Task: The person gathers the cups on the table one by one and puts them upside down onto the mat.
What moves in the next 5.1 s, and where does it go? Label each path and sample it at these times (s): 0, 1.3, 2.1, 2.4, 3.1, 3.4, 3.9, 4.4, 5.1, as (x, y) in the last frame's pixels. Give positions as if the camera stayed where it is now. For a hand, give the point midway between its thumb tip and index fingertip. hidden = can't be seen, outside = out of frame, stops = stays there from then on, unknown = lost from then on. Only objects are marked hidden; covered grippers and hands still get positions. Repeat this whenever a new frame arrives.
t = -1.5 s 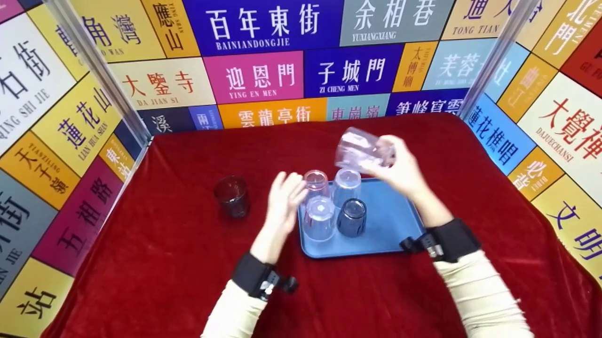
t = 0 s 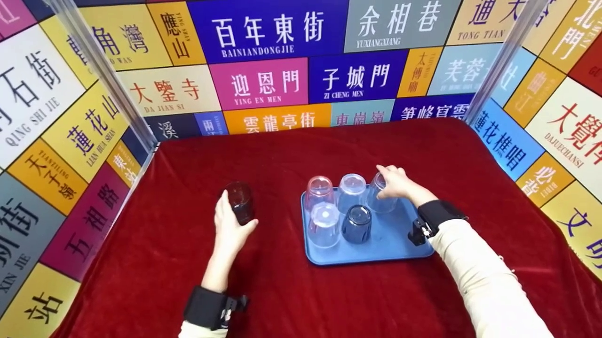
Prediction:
dark smoky brown cup: (240, 202) (240, 202) (239, 198) (250, 188) (294, 179) (313, 179) (323, 182) (330, 181) (398, 202)
left hand: (247, 201) (238, 200) (243, 194) (252, 185) (295, 177) (314, 177) (325, 179) (326, 181) (289, 200)
right hand: (384, 177) (427, 188) (426, 196) (424, 196) (400, 188) (377, 181) (339, 181) (346, 179) (404, 187)

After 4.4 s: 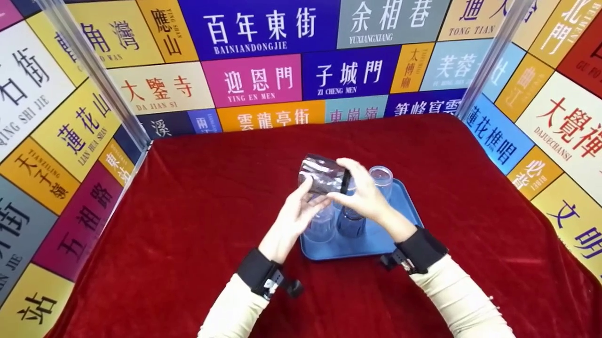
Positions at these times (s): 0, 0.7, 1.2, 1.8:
dark smoky brown cup: (324, 176) (391, 196) (385, 215) (383, 214)
left hand: (320, 176) (283, 196) (276, 210) (269, 211)
right hand: (339, 174) (397, 182) (387, 199) (391, 191)

